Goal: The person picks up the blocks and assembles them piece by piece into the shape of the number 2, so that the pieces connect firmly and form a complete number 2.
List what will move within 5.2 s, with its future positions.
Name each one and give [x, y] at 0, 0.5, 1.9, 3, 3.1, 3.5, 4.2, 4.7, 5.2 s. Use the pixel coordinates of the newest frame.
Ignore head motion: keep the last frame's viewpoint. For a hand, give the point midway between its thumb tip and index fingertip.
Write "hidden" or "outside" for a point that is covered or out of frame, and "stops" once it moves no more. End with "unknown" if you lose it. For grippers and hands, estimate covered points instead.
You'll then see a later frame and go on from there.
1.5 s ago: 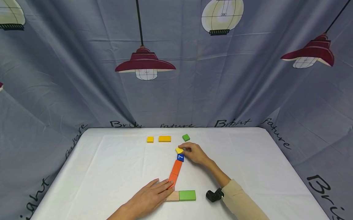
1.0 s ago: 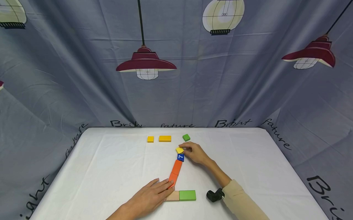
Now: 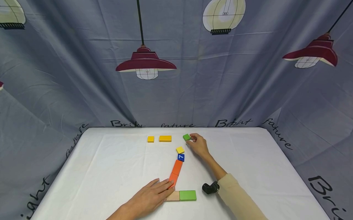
small green square block: [186, 137] [186, 137] [177, 141] [176, 142] stops
right hand: [192, 139] [190, 139] [182, 142] [180, 142] [180, 142] [180, 143] [179, 144] [180, 141] [180, 144]

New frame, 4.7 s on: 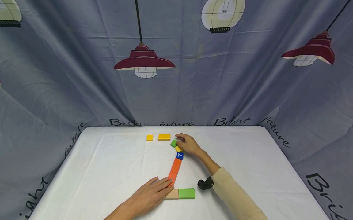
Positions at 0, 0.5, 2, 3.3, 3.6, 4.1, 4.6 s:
right hand: [179, 139] [179, 142] [180, 149] stops

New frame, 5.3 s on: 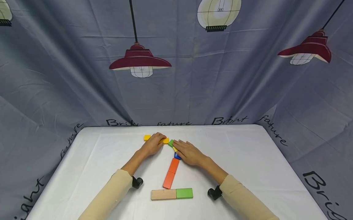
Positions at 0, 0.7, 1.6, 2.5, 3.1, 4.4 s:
small golden-yellow square block: [147, 137] [147, 137] [147, 137] [151, 141] stops
left hand: [168, 141] [167, 140] [152, 137] [156, 141] stops

